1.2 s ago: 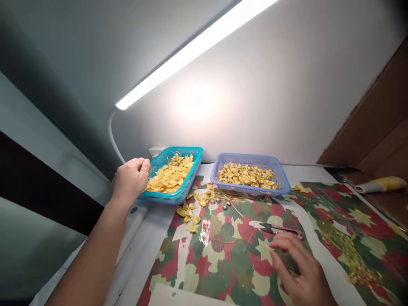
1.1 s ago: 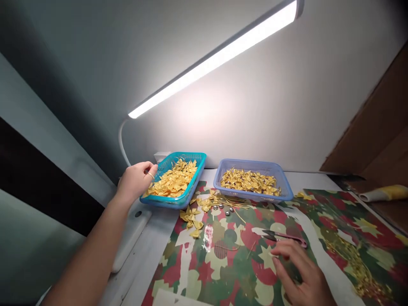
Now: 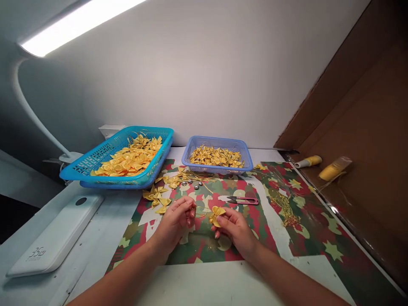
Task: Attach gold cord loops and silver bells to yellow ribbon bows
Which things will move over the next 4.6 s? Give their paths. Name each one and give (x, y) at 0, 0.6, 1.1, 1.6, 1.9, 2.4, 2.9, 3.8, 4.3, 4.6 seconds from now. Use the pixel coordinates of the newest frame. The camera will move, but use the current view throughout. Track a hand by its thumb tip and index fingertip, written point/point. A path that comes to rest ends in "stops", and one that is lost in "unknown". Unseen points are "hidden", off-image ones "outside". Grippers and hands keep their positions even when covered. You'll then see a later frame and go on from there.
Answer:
yellow ribbon bow: (217, 216) (215, 219) (215, 219) (214, 219) (213, 218) (215, 217) (214, 217) (217, 228) (217, 229) (219, 238)
pink thread snips: (242, 201) (242, 201) (242, 201) (242, 201) (240, 200) (243, 213) (241, 206) (232, 224) (238, 213) (232, 218)
gold cord piece: hidden (207, 207) (204, 202) (204, 208) (202, 209) (198, 212) (200, 210) (207, 214) (205, 215) (213, 221)
left hand: (196, 200)/(193, 207) (208, 219)/(206, 204) (203, 209)/(201, 221) (212, 221)/(211, 217) (208, 214)/(207, 213) (209, 218)/(214, 215) (211, 218)/(215, 210) (214, 225)/(221, 219) (213, 226)/(220, 220) (215, 228)/(212, 232)
right hand: (216, 216)/(213, 221) (217, 219)/(212, 225) (217, 220)/(214, 223) (214, 222)/(212, 224) (236, 200)/(238, 192) (243, 199)/(243, 201) (239, 210)/(241, 212) (231, 228)/(231, 230) (234, 221)/(235, 218) (219, 219)/(217, 220)

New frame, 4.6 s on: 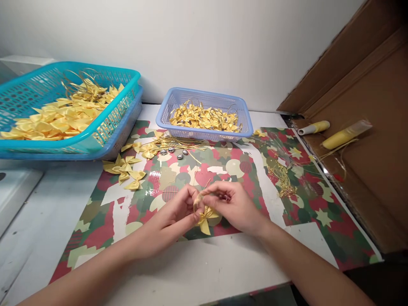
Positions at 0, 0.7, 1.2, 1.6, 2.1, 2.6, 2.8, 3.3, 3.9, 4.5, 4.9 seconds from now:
yellow ribbon bow: (205, 218) (198, 199) (202, 197) (205, 209) (201, 197) (200, 205) (199, 200) (199, 199) (200, 205) (204, 203) (203, 212)
pink thread snips: (223, 196) (286, 166) (241, 200) (221, 199) (223, 192) (221, 195) (220, 208) (217, 200) (217, 200) (230, 193) (220, 199)
small silver bell: hidden hidden (197, 196) (201, 196) (207, 195) (204, 200) (195, 197) (194, 195) (198, 196) (198, 198) (202, 203)
gold cord piece: (198, 199) (233, 177) (201, 229) (198, 204) (196, 177) (200, 174) (202, 174) (207, 176) (209, 179) (210, 180) (216, 179)
left hand: (200, 208)/(196, 212) (193, 196)/(192, 199) (191, 199)/(193, 200) (194, 206)/(201, 213) (201, 205)/(198, 188) (197, 202)/(210, 196) (199, 201)/(207, 191) (197, 198)/(203, 188) (201, 201)/(208, 192) (200, 202)/(207, 188) (201, 207)/(204, 187)
right hand: (205, 197)/(204, 196) (261, 158)/(257, 159) (224, 218)/(212, 192) (203, 205)/(203, 207) (202, 201)/(209, 199) (198, 210)/(207, 206) (207, 224)/(203, 205) (216, 205)/(211, 201) (217, 203)/(216, 206) (216, 205)/(214, 195) (201, 208)/(204, 205)

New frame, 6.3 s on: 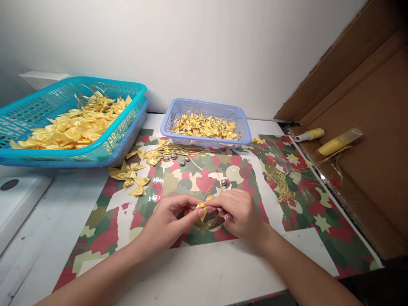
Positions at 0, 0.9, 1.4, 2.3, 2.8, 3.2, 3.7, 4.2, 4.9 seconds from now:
pink thread snips: (223, 213) (261, 172) (222, 208) (231, 204) (214, 213) (266, 168) (237, 177) (242, 179) (242, 179)
gold cord piece: (220, 184) (215, 177) (210, 197) (200, 241) (202, 247) (197, 244) (185, 180) stops
left hand: (206, 209)/(206, 212) (193, 208)/(197, 217) (194, 208)/(198, 219) (204, 201)/(206, 218) (204, 212)/(206, 225) (196, 202)/(194, 219) (198, 211)/(199, 200) (198, 202)/(199, 213) (198, 206)/(198, 211)
right hand: (218, 205)/(207, 209) (242, 175)/(243, 173) (223, 206)/(214, 211) (208, 200)/(206, 202) (214, 211)/(210, 215) (254, 168)/(262, 179) (233, 178)/(237, 177) (210, 206)/(208, 203) (210, 202)/(208, 209)

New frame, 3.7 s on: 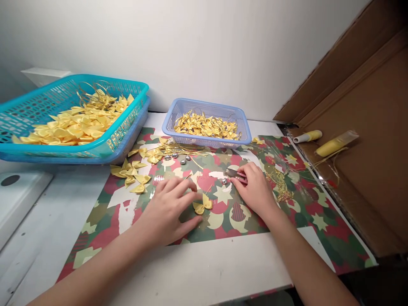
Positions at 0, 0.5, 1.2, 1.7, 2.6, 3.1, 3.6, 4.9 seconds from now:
yellow ribbon bow: (202, 205) (205, 202) (203, 204) (206, 204) (204, 211) (205, 203) (206, 201) (201, 192)
left hand: (198, 208)/(199, 198) (199, 199)/(200, 210) (199, 203)/(199, 209) (195, 203)/(201, 204) (195, 208)/(201, 212) (196, 202)/(193, 217) (195, 200)/(193, 209) (197, 196)/(195, 183)
right hand: (233, 177)/(237, 176) (211, 204)/(209, 200) (211, 200)/(209, 206) (250, 170)/(247, 178) (213, 207)/(208, 213) (218, 199)/(217, 207) (258, 162)/(258, 170) (213, 197)/(210, 203)

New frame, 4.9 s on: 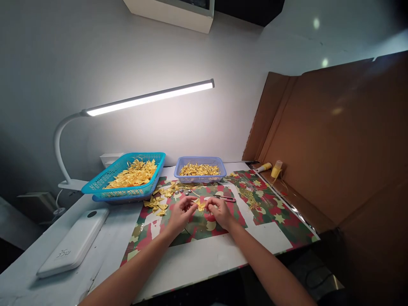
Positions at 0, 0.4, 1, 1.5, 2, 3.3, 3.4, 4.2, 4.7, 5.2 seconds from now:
pink thread snips: (226, 198) (226, 198) (226, 198) (226, 198) (226, 198) (226, 198) (226, 198) (210, 203) (209, 207) (209, 207)
left hand: (199, 203)/(197, 200) (199, 205)/(198, 201) (197, 210)/(200, 213) (203, 212)/(200, 214) (204, 213)/(199, 212) (204, 214)/(199, 213) (203, 213)/(200, 211) (202, 208)/(201, 205) stops
right hand: (208, 206)/(207, 210) (203, 207)/(204, 211) (215, 196)/(213, 198) (209, 203)/(212, 215) (208, 205)/(211, 214) (208, 205)/(209, 210) (210, 203)/(210, 206) (212, 204)/(212, 207) (211, 208)/(212, 211) (211, 208)/(212, 211)

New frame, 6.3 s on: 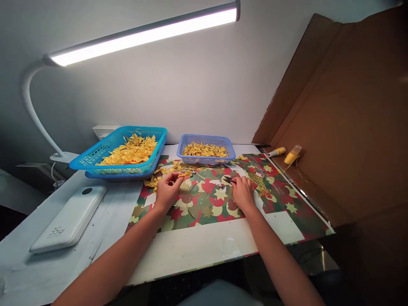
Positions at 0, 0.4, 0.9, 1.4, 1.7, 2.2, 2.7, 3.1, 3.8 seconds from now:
yellow ribbon bow: (184, 176) (186, 178) (202, 194) (212, 214) stops
gold cord piece: (188, 202) (188, 202) (188, 202) (187, 191) (191, 188) (201, 179) (198, 189) (200, 189) (197, 198)
left hand: (184, 176)/(184, 177) (183, 178)/(183, 182) (199, 192)/(198, 194) (210, 213)/(211, 214) (206, 209)/(207, 213) (202, 183)/(204, 184) (200, 191)/(201, 194) (199, 190)/(197, 194) (195, 186)/(195, 184)
right hand: (234, 184)/(231, 181) (211, 192)/(211, 194) (247, 178)/(245, 179) (194, 195)/(196, 197) (205, 185)/(208, 190) (203, 183)/(207, 188) (198, 190)/(198, 189) (202, 185)/(202, 189) (199, 191)/(201, 194)

